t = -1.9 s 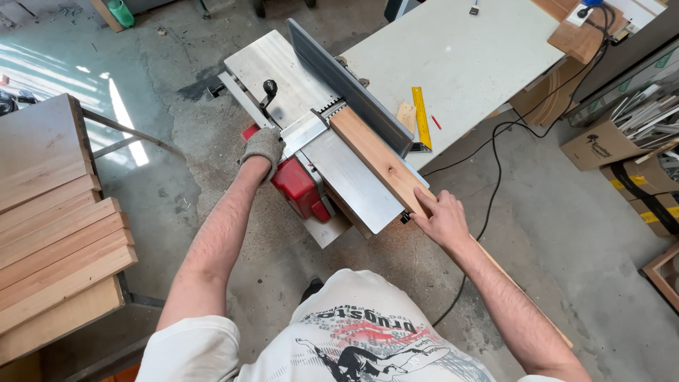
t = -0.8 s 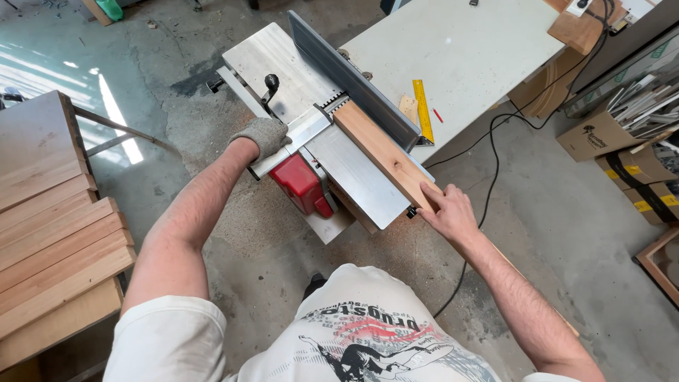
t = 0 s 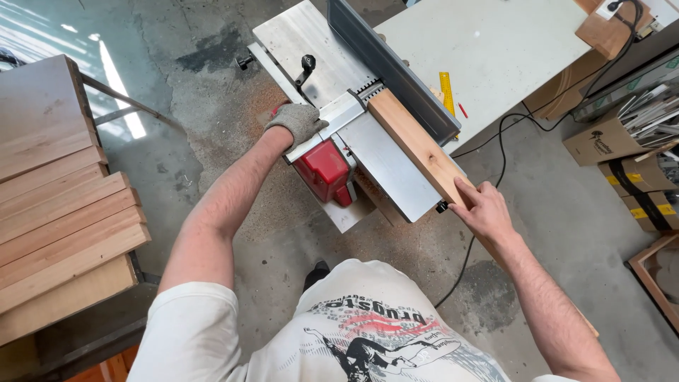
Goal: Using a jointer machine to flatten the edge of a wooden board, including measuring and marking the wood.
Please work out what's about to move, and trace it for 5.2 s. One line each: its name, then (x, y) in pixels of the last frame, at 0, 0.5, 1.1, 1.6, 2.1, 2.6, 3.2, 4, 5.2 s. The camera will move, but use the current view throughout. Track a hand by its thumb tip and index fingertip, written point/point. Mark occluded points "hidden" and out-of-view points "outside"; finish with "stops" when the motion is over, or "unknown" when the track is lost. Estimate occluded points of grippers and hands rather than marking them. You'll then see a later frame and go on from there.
long wooden board: (469, 204) (469, 193) (461, 192) (471, 196) (464, 199) (455, 181) (470, 200) (474, 199) (464, 187)
wooden push block: (436, 97) (436, 97) (436, 97) (436, 97) (436, 97) (439, 97) (520, 144) (604, 334) (573, 302)
left hand: (323, 121)/(310, 122) (277, 154)/(283, 158) (310, 177)/(310, 182) (431, 198)/(423, 179) (444, 170)/(431, 138) (458, 180)/(432, 140) (458, 179)/(433, 139) (465, 193)/(435, 139) (442, 154)/(408, 112)
right hand: (452, 207)/(456, 180) (456, 205)/(460, 179) (451, 208)/(455, 182) (452, 204)/(454, 178) (465, 161)/(462, 158) (419, 107)/(445, 102) (516, 149)/(523, 143) (601, 348)/(608, 339) (575, 317)/(578, 304)

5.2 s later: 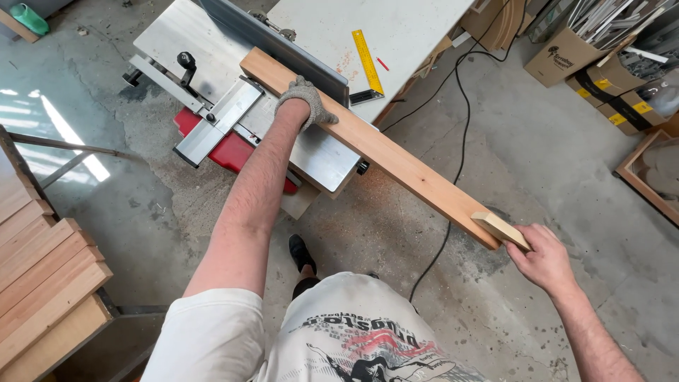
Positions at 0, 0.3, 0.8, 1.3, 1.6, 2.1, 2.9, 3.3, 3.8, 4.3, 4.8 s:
long wooden board: (367, 144) (356, 136) (330, 116) (305, 99) (291, 88) (272, 73) (227, 47) (205, 36) (175, 15) outside outside
wooden push block: (501, 230) (489, 221) (458, 198) (428, 173) (413, 163) (388, 144) (330, 108) (308, 96) (279, 78) (254, 62) (241, 51)
left hand: (332, 117)/(291, 83) (325, 112)/(289, 77) (305, 97)/(276, 65) (279, 79)/(251, 48) (267, 70)/(240, 37) (247, 57)/(219, 25) unknown
right hand: (510, 244)/(511, 231) (499, 235)/(500, 221) (468, 211)/(471, 200) (440, 190)/(443, 178) (425, 180)/(430, 168) (399, 164)/(404, 152) (345, 129)/(351, 120) (323, 117)/(330, 109) (297, 101)/(305, 93) (274, 86)/(281, 80) (262, 76)/(269, 70)

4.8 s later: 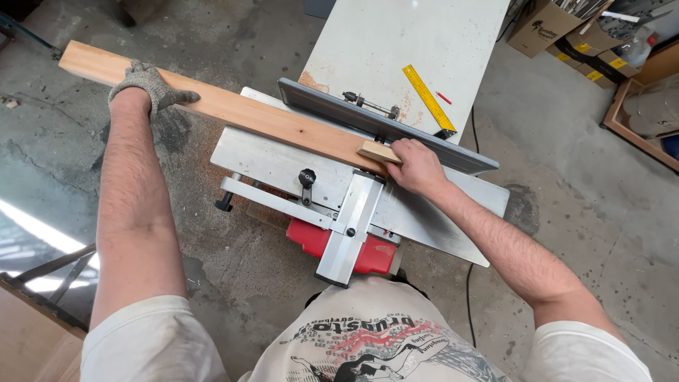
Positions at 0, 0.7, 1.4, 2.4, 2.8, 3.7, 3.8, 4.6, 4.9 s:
long wooden board: (227, 107) (208, 99) (172, 76) (551, 234) (563, 239) (547, 231) (550, 231) (539, 226) (531, 221)
wooden push block: (381, 153) (363, 145) (376, 122) outside outside (678, 287) (673, 287) (657, 273) (652, 268)
left hand: (201, 98)/(148, 70) (180, 90)/(130, 62) (154, 72)/(154, 85) (557, 235)/(536, 228) (546, 223)/(508, 219) (516, 208)/(468, 185) (519, 209)/(470, 186) (509, 205)/(460, 182) (503, 202)/(454, 181)
right hand: (389, 165)/(396, 157) (371, 158)/(380, 150) (381, 140)/(391, 134) outside outside outside outside (665, 283)/(672, 274) (660, 279)/(668, 269)

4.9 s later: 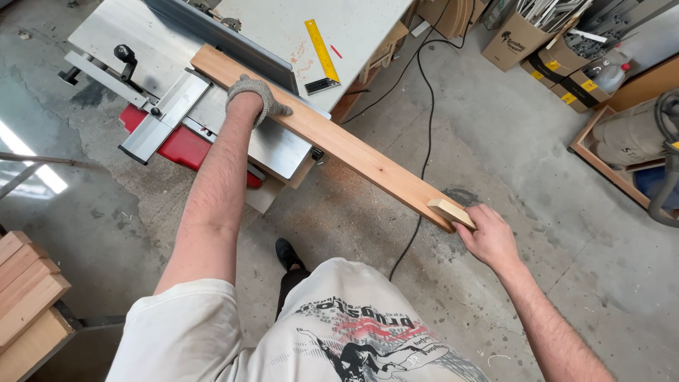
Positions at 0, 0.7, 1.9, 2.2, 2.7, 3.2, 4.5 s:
long wooden board: (321, 134) (309, 121) (267, 97) (253, 90) (235, 74) (219, 68) (146, 26)
wooden push block: (452, 213) (440, 201) (401, 176) (386, 166) (366, 150) (347, 142) (276, 99)
left hand: (295, 109)/(259, 85) (282, 98)/(247, 75) (243, 78)/(211, 64) (224, 69)/(193, 49) (206, 57)/(175, 36) (186, 48)/(156, 30) (116, 9)/outside
right hand: (457, 225)/(465, 215) (445, 213)/(452, 202) (406, 188)/(414, 181) (391, 178)/(398, 167) (371, 165)/(378, 154) (353, 154)/(360, 144) (279, 110)/(287, 101)

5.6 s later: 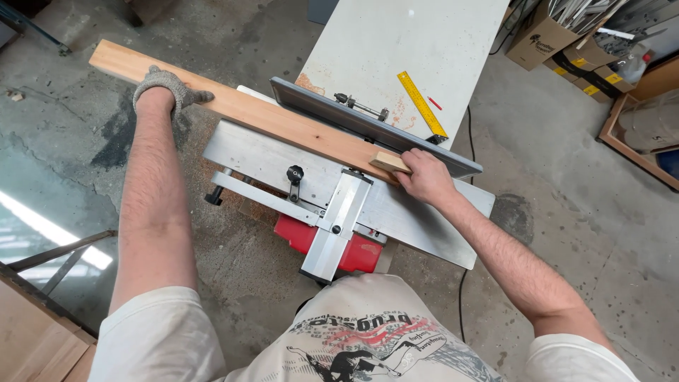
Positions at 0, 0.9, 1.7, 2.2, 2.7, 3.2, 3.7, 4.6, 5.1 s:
long wooden board: (249, 111) (213, 95) (167, 75) (263, 152) (506, 261) (674, 284) (550, 239) (505, 216) (533, 232)
wooden push block: (392, 163) (357, 149) (349, 128) (455, 241) (567, 299) outside (670, 302) outside (653, 284)
left hand: (214, 99)/(162, 69) (178, 81)/(129, 67) (169, 74)/(165, 82) (219, 140)/(250, 98) (653, 252)/(610, 239) outside/(645, 272) (611, 259)/(564, 237) (490, 209)/(445, 181) (493, 211)/(446, 184)
right hand: (398, 175)/(406, 168) (363, 161)/(369, 152) (353, 146)/(363, 138) (455, 252)/(465, 228) (577, 303)/(578, 292) outside outside/(671, 290) outside (659, 294)/(668, 283)

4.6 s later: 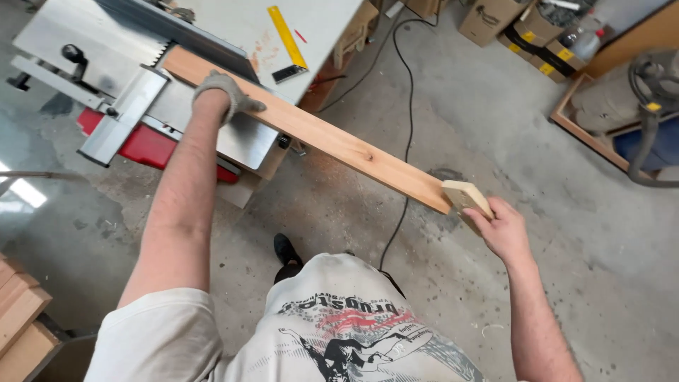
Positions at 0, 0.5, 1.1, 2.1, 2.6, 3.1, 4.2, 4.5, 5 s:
long wooden board: (306, 127) (305, 131) (295, 126) (267, 108) (248, 99) (225, 89) (195, 78) (187, 70) (164, 60)
wooden push block: (467, 199) (442, 201) (435, 191) (410, 173) (393, 162) (376, 150) (347, 138) (336, 133) (310, 122)
left hand: (271, 109)/(231, 80) (270, 109)/(227, 80) (256, 103)/(212, 73) (231, 94)/(188, 59) (213, 86)/(170, 51) (192, 76)/(149, 44) (150, 58)/(104, 22) (142, 52)/(96, 16) (126, 45)/(83, 14)
right hand: (464, 211)/(475, 205) (447, 211)/(454, 200) (439, 202)/(446, 190) (415, 183)/(420, 175) (398, 173)/(404, 166) (380, 160)/(389, 157) (352, 148)/(359, 140) (341, 144)/(347, 136) (315, 134)/(322, 127)

